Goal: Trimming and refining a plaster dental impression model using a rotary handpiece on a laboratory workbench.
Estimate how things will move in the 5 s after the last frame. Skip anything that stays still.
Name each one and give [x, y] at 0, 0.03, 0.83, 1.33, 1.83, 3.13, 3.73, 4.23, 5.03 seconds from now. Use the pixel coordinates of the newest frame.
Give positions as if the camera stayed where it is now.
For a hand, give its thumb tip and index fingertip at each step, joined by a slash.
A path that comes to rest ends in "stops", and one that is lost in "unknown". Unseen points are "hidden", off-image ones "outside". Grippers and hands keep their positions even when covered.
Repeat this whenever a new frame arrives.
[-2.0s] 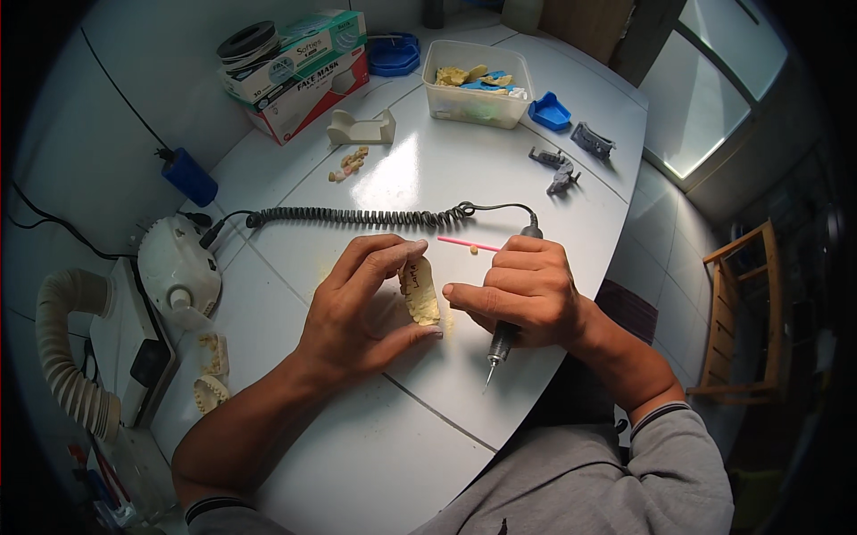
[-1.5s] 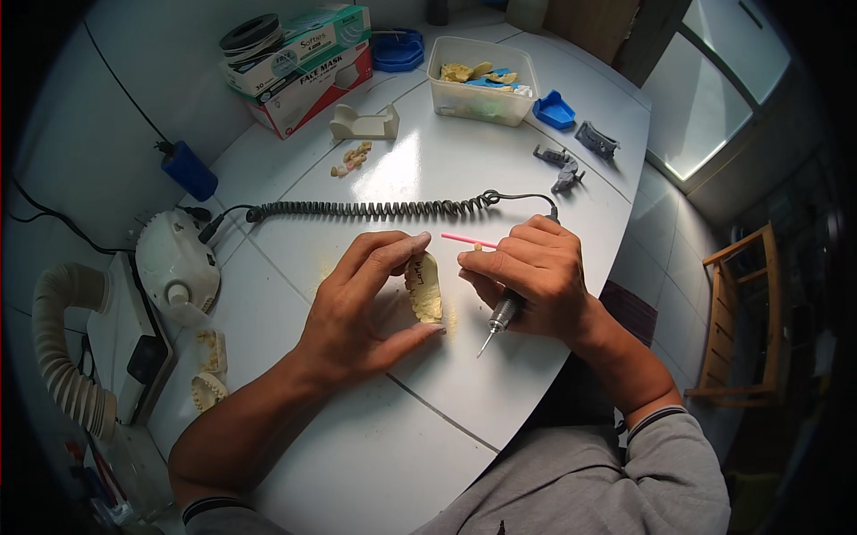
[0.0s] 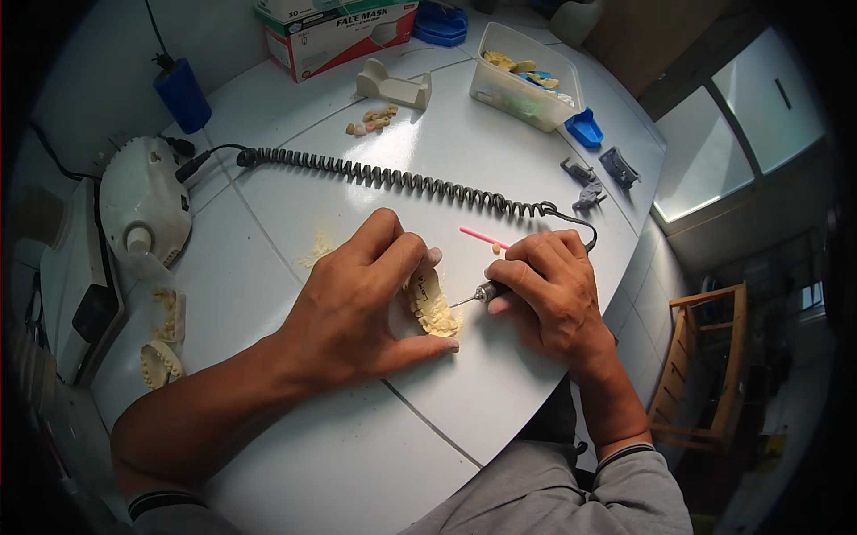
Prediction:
left hand: [439, 345]/[423, 262] [440, 345]/[424, 261] [450, 349]/[431, 262] [451, 350]/[427, 266] [451, 350]/[431, 262] [449, 349]/[440, 259] [444, 346]/[450, 258] stops

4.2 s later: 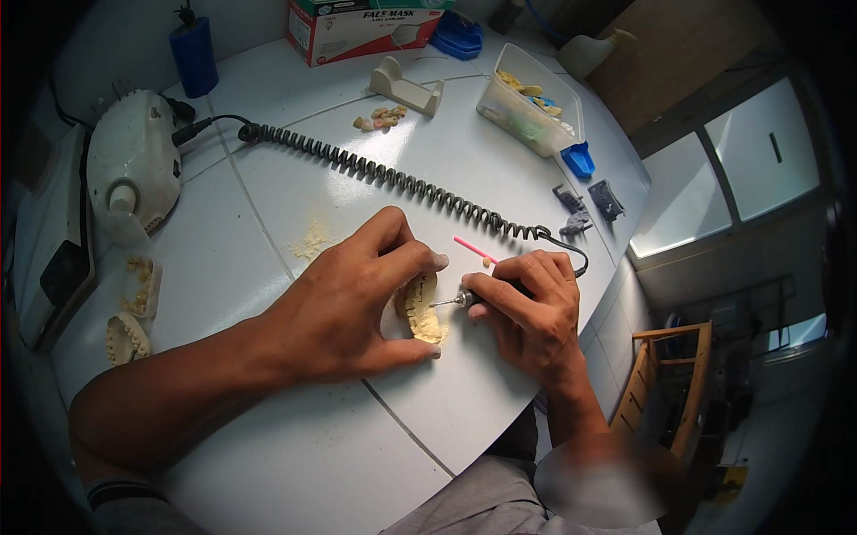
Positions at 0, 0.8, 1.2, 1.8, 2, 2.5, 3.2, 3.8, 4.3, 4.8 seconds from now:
right hand: [463, 309]/[469, 278] [463, 311]/[467, 278] [462, 313]/[466, 280] [463, 312]/[467, 280] [462, 312]/[467, 280] [464, 315]/[470, 285] [465, 316]/[473, 286] [465, 327]/[470, 296] stops

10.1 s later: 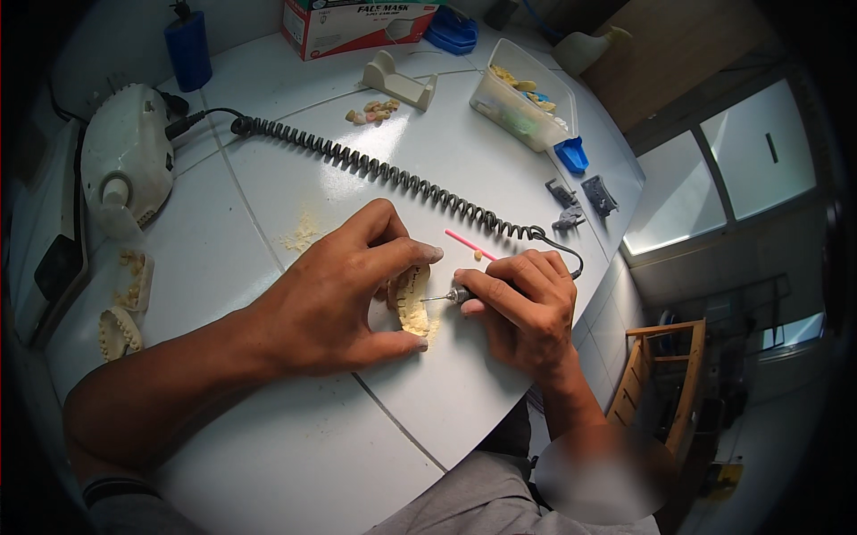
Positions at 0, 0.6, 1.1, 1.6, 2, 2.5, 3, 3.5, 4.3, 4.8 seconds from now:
yellow plaster dental model: [412, 301] [412, 300] [411, 300] [410, 300] [409, 302] [397, 297] [397, 281] [379, 254] [386, 264] [391, 284]
rotary handpiece with coiled cord: [478, 292] [478, 292] [476, 298] [477, 303] [477, 306] [493, 287] [491, 280] [488, 275] stops
right hand: [456, 304]/[463, 274] [454, 305]/[460, 273] [453, 311]/[459, 276] [455, 317]/[458, 282] [453, 326]/[456, 289] [463, 300]/[469, 267] [462, 287]/[473, 257] [458, 285]/[471, 258] [466, 282]/[466, 244] [461, 284]/[457, 249]

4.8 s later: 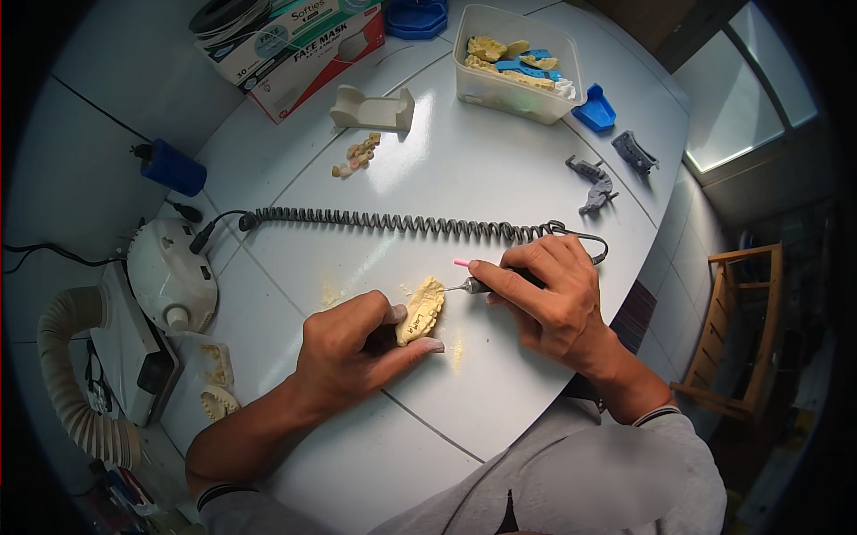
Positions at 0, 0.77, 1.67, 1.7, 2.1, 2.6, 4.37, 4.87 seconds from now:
left hand: [430, 348]/[389, 325] [433, 347]/[397, 324] [433, 339]/[393, 326] [433, 339]/[394, 325] [443, 337]/[400, 320] stops

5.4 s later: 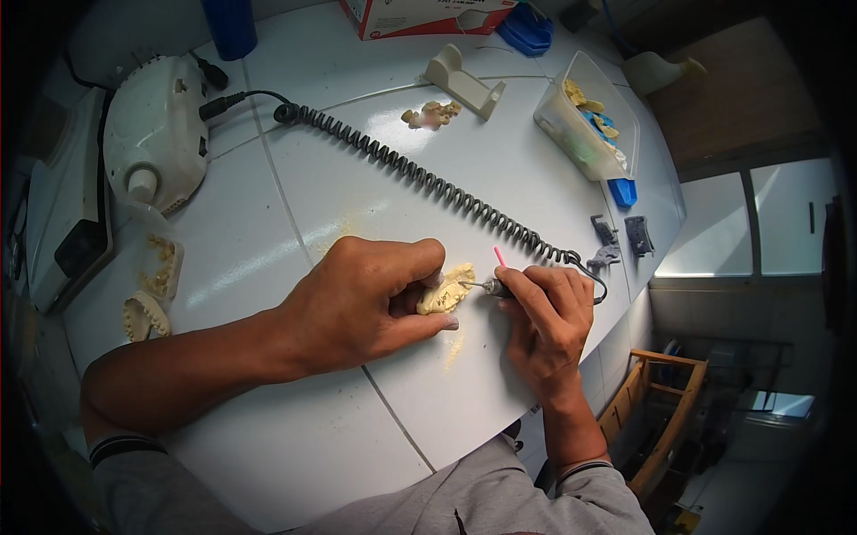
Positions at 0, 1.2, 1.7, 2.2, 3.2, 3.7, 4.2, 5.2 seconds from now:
left hand: [448, 329]/[410, 294] [442, 323]/[416, 291] [440, 323]/[416, 292] [440, 323]/[417, 290] [442, 323]/[415, 292] [440, 324]/[412, 293] [441, 326]/[414, 293] [431, 330]/[420, 283]

